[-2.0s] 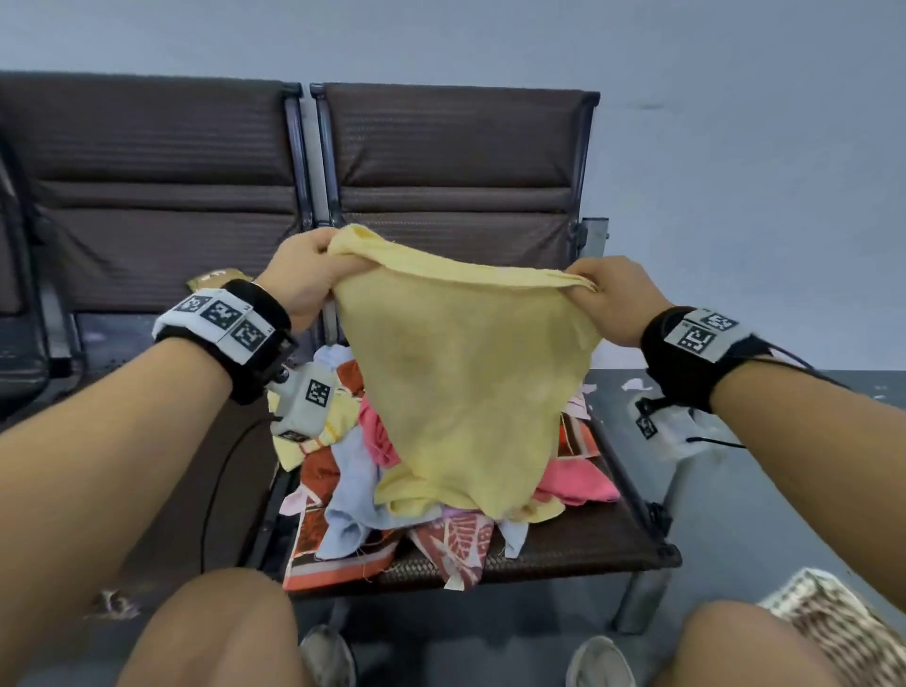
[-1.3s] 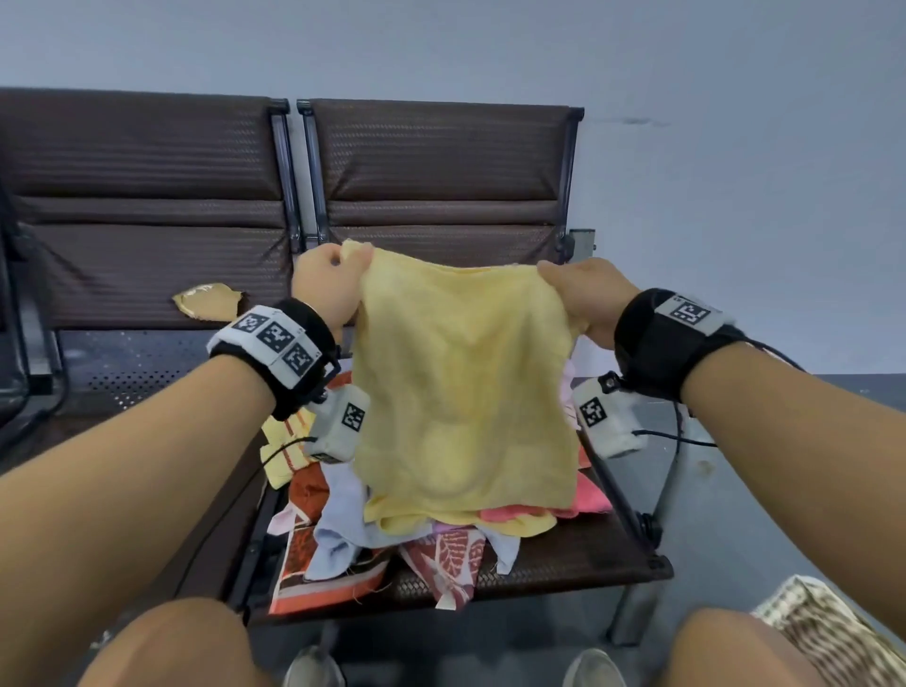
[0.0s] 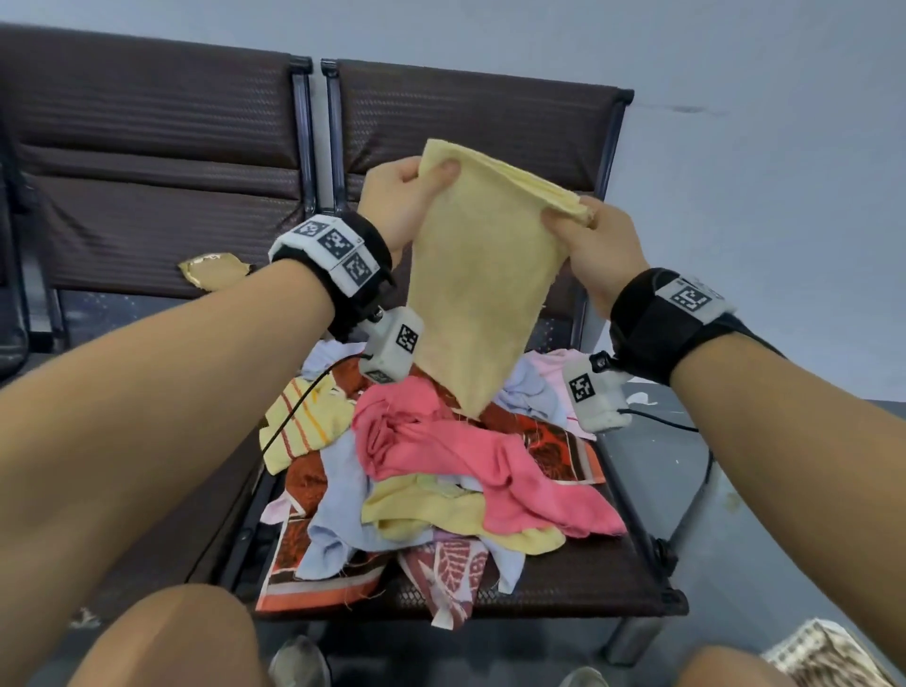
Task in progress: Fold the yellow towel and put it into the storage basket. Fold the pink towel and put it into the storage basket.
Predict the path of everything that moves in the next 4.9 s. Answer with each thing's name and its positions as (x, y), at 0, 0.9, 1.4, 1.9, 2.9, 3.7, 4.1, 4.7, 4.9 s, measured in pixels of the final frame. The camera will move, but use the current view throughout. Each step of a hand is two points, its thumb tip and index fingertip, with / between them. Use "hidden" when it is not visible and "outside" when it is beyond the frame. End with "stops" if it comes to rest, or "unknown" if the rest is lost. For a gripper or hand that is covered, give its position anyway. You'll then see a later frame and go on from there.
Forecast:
yellow towel: (481, 262) (452, 466) (438, 459) (449, 446) (447, 447) (716, 555) outside outside outside
left hand: (452, 170)/(456, 184) (408, 416)/(403, 429) (435, 431)/(434, 424) (407, 486)/(424, 454) (428, 459)/(429, 427) (700, 483)/(686, 459) outside outside outside
right hand: (545, 217)/(536, 220) (494, 426)/(496, 434) (461, 491)/(457, 462) (500, 462)/(488, 456) (470, 450)/(466, 413) (703, 496)/(681, 480) outside outside outside

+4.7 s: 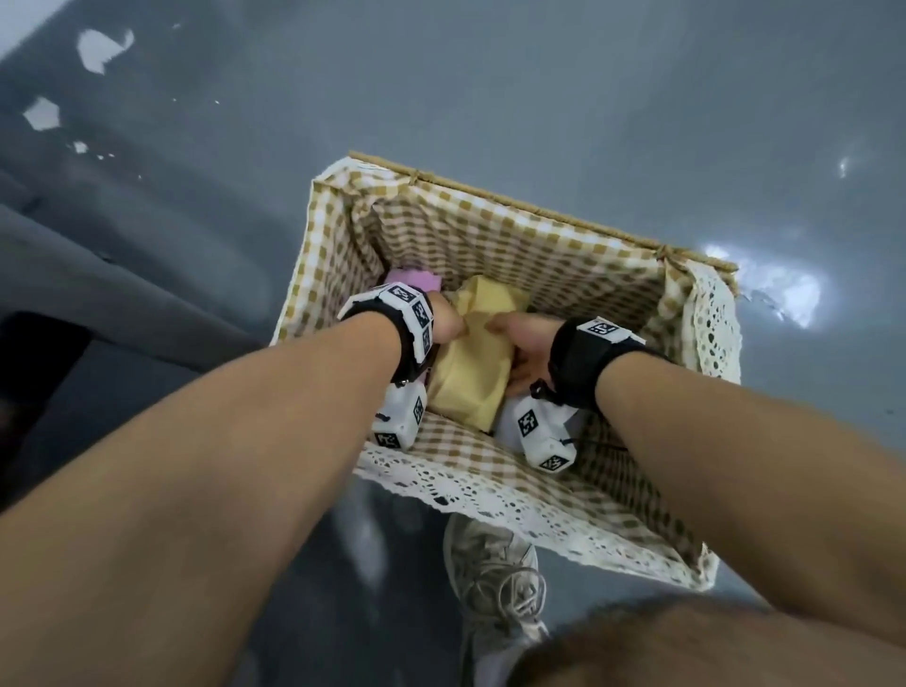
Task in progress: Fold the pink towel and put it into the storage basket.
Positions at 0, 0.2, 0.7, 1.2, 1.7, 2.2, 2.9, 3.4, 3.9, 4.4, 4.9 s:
yellow towel: (474, 354) (468, 360) (302, 532) hidden hidden hidden hidden hidden hidden hidden hidden
left hand: (462, 326)/(443, 329) (468, 299)/(448, 305) outside outside outside unknown
right hand: (480, 326)/(493, 345) (482, 299)/(501, 314) outside outside unknown

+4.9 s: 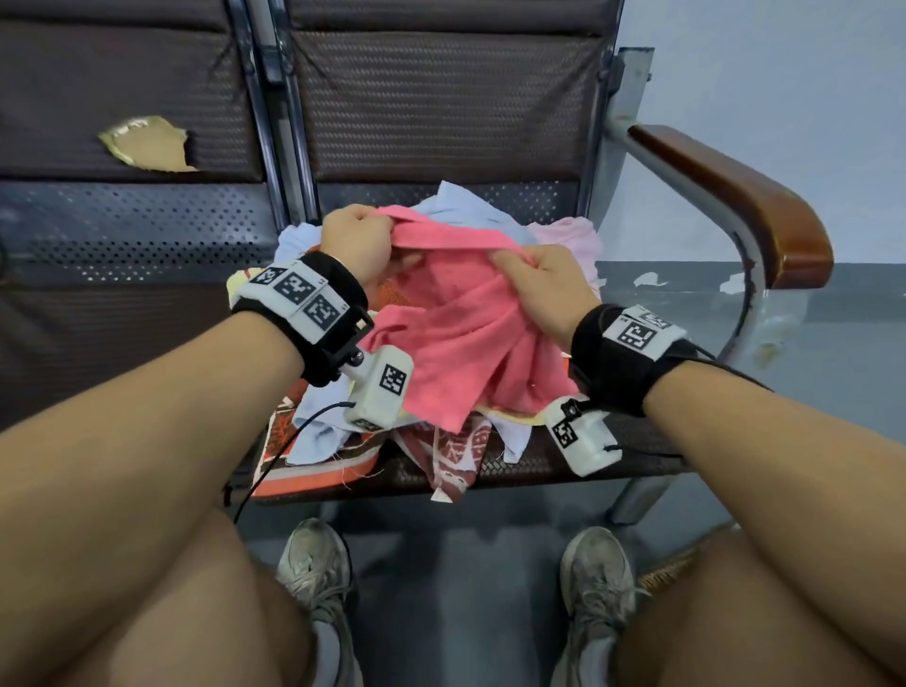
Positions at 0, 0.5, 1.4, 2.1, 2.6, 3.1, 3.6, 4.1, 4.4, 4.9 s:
pink towel: (460, 319) (442, 318) (487, 264) (483, 266) (486, 243) (491, 259) (509, 249) (508, 78) (481, 292) (471, 352)
left hand: (386, 230)/(403, 227) (351, 223)/(373, 195) (386, 156)/(364, 173) (335, 107)/(336, 117) (397, 34)/(393, 73) (435, 144)/(442, 83) (497, 73)/(482, 107) (464, 17)/(461, 4) (430, 335)/(422, 324) (424, 322)/(432, 320)
right hand: (484, 253)/(506, 289) (500, 334)/(531, 362) (561, 150)/(590, 199) (672, 136)/(625, 138) (563, 85)/(559, 135) (558, 149)/(506, 131) (548, 169)/(573, 172) (597, 31)/(582, 48) (545, 343)/(560, 352) (528, 345)/(521, 339)

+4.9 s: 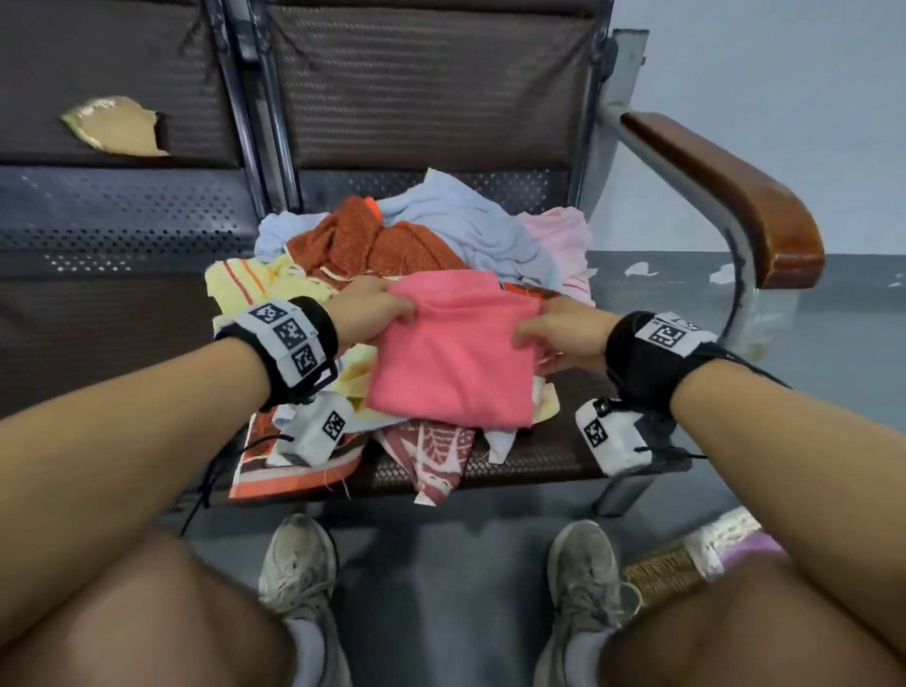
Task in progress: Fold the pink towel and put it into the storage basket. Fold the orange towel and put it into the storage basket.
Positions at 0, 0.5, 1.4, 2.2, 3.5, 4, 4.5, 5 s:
pink towel: (456, 351) (448, 325) (445, 345) (416, 322) outside outside outside hidden
left hand: (407, 319)/(416, 318) (424, 305)/(413, 290) (394, 310)/(385, 316) (402, 305)/(388, 291) outside outside/(853, 676) (819, 472)/(831, 483) (434, 361)/(433, 340)
right hand: (514, 344)/(507, 337) (489, 309)/(484, 293) (491, 321)/(501, 327) (440, 348)/(444, 313) outside outside (818, 467)/(798, 477) (464, 359)/(469, 351)

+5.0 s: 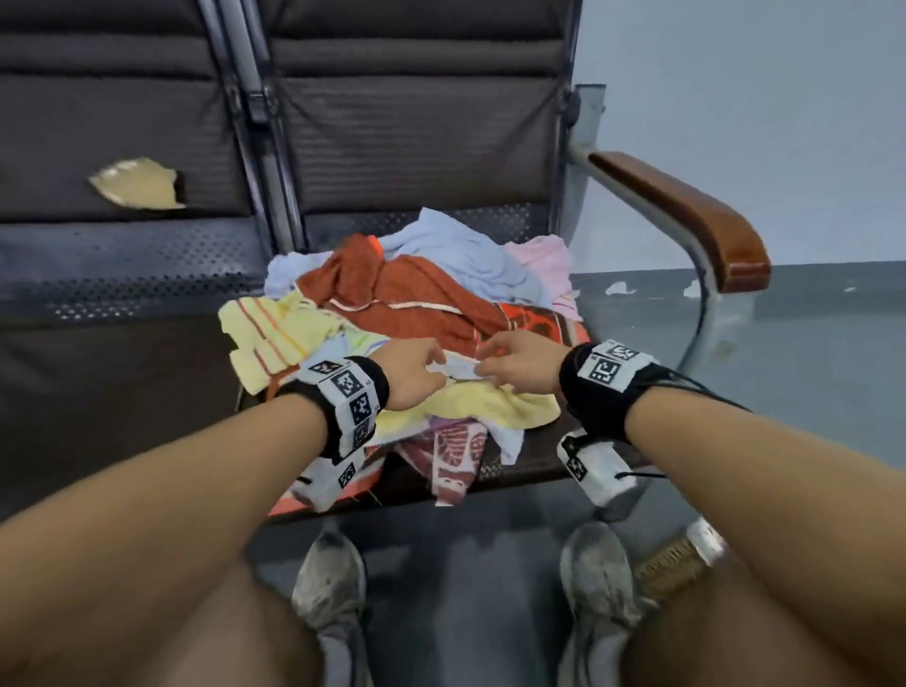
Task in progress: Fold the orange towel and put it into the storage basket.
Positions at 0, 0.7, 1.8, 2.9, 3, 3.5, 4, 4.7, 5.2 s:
orange towel with white trim: (411, 300) (392, 291) (473, 311) (469, 314) (462, 310) (450, 342) (449, 340) (458, 243) (455, 259)
left hand: (445, 374)/(441, 357) (418, 349)/(412, 310) (455, 234)/(461, 273) (451, 237)/(479, 240) (425, 233)/(446, 237) (394, 237)/(400, 231) (342, 253)/(354, 249) (376, 125)/(353, 144) (311, 63)/(309, 125)
right hand: (472, 370)/(475, 364) (460, 302)/(458, 321) (493, 289)/(503, 297) (482, 294)/(484, 314) (489, 273)/(480, 293) (502, 355)/(519, 351) (532, 347)/(541, 353) (608, 114)/(605, 136) (585, 106)/(606, 149)

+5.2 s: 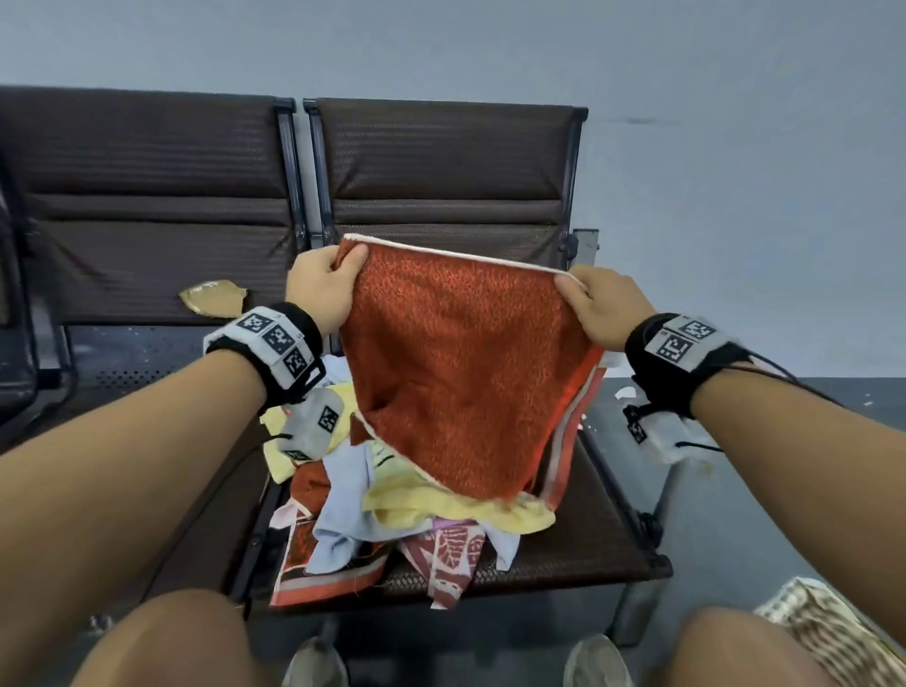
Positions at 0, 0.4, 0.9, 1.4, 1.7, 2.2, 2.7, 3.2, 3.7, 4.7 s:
orange towel with white trim: (467, 365) (474, 376) (486, 411) (490, 345) (481, 319) (477, 468) (474, 435) (472, 436) (478, 472) (532, 418)
left hand: (360, 244)/(354, 280) (470, 273)/(474, 293) (459, 329)/(466, 313) (461, 253)/(459, 251) (451, 296)/(444, 285) (454, 493)/(463, 474) (444, 417)/(423, 421) (443, 469)/(449, 433) (442, 434)/(427, 421) (525, 394)/(528, 409)
right hand: (558, 274)/(575, 305) (502, 268)/(495, 294) (482, 314)/(480, 319) (537, 268)/(522, 265) (525, 302)/(518, 303) (516, 454)/(505, 450) (509, 426)/(523, 402) (508, 469)/(489, 434) (504, 461)/(513, 463) (542, 452)/(547, 431)

